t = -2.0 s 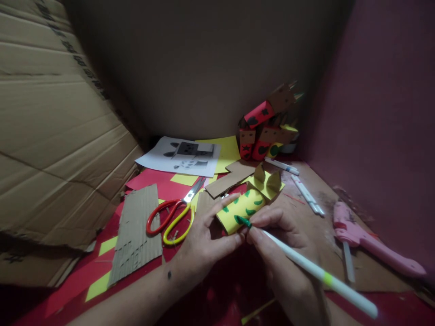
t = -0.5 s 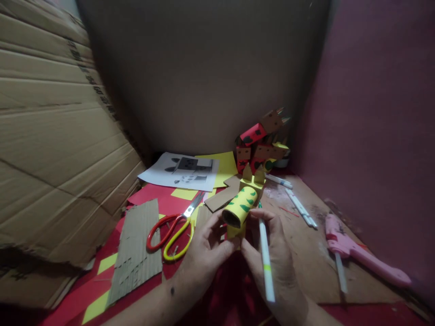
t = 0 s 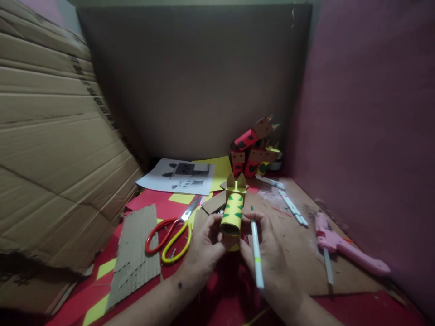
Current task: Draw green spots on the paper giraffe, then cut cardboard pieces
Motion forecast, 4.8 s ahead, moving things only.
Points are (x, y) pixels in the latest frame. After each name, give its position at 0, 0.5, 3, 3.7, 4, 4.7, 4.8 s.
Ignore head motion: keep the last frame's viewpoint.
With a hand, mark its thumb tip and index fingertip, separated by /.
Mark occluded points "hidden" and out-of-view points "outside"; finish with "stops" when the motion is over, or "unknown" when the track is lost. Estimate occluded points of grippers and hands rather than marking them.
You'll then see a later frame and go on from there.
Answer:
yellow paper giraffe with green spots: (234, 206) (260, 198) (267, 203) (267, 203) (266, 203) (266, 199) (265, 198)
white marker with green tip: (257, 251) (297, 246) (314, 269) (303, 281) (301, 277) stops
left hand: (241, 236)/(232, 223) (272, 226)/(257, 212) (255, 228)/(256, 225) (261, 230)/(254, 222) (270, 233)/(260, 221) (277, 225)/(264, 217) (274, 223)/(264, 217)
right hand: (236, 232)/(243, 219) (265, 228)/(277, 215) (314, 233)/(321, 245) (312, 236)/(322, 245) stops

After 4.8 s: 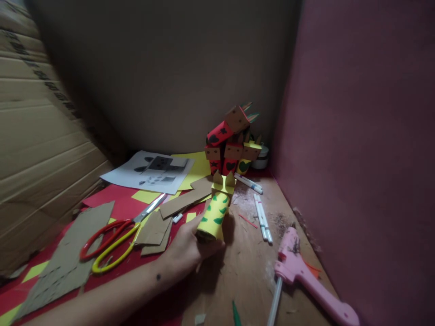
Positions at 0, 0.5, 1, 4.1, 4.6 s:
white marker with green tip: (237, 317) (238, 318) (242, 325) hidden hidden
left hand: (224, 242)/(217, 231) (212, 246)/(219, 229) (209, 242)/(220, 214) unknown

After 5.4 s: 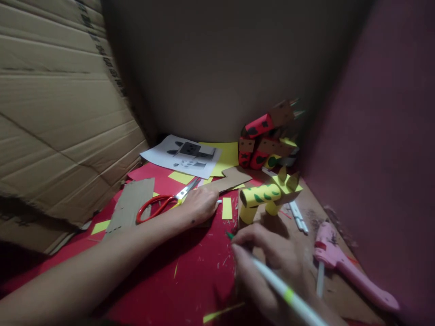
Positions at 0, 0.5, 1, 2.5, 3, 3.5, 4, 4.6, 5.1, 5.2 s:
white marker with green tip: (279, 285) (276, 273) (288, 250) (276, 245) (260, 225) (270, 253) stops
small white marker cap: (219, 202) (214, 217) (225, 229) (236, 238) (231, 220) (219, 255) stops
left hand: (217, 200)/(215, 202) (214, 216)/(207, 220) (225, 232)/(221, 233) (235, 233)/(230, 241) (231, 216)/(228, 226) (229, 218)/(225, 222) unknown
right hand: (242, 246)/(239, 253) (250, 247)/(251, 246) (251, 236)/(255, 238) (256, 227)/(254, 256) (246, 218)/(236, 234) (215, 272)/(224, 281) (222, 266)/(223, 274) (222, 268)/(221, 274) stops

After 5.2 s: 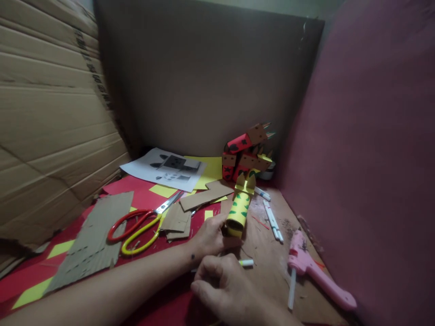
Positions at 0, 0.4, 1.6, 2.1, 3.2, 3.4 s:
yellow paper giraffe with green spots: (240, 207) (240, 208) (238, 198) (238, 198) (242, 204) (240, 206)
left hand: (241, 244)/(234, 235) (242, 244)/(234, 236) (230, 222)/(229, 208) (220, 216)/(228, 203) (236, 236)/(240, 223) (237, 241)/(242, 220)
right hand: (197, 287)/(195, 296) (196, 289)/(194, 298) (205, 275)/(206, 283) (269, 215)/(276, 206) (234, 232)/(235, 213) (238, 235)/(229, 219)

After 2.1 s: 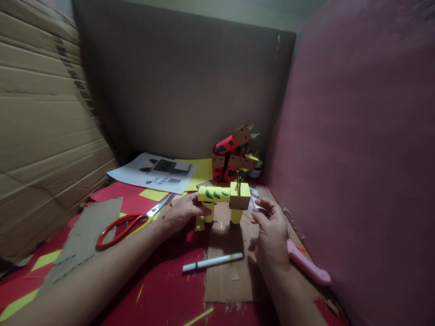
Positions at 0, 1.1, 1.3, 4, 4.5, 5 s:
yellow paper giraffe with green spots: (226, 196) (230, 201) (228, 203) stops
left hand: (210, 214)/(217, 201) (225, 231)/(229, 220) (226, 236)/(231, 216) (219, 237)/(224, 223) (218, 237)/(223, 223) (219, 237)/(227, 225)
right hand: (254, 210)/(260, 201) (224, 228)/(225, 211) (228, 231)/(218, 217) (292, 273)/(285, 256) (249, 206)/(248, 195) (225, 229)/(226, 220)

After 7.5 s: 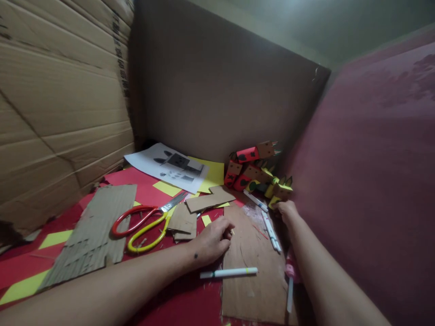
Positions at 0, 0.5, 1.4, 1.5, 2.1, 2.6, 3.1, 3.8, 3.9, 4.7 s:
left hand: (225, 243)/(235, 233) (225, 243)/(235, 233) (226, 222)/(229, 219) (228, 224)/(230, 222) (231, 237)/(232, 239) (231, 239)/(230, 243) (229, 243)/(233, 244) (231, 242)/(235, 242) (232, 240)/(235, 241) (230, 234)/(232, 231)

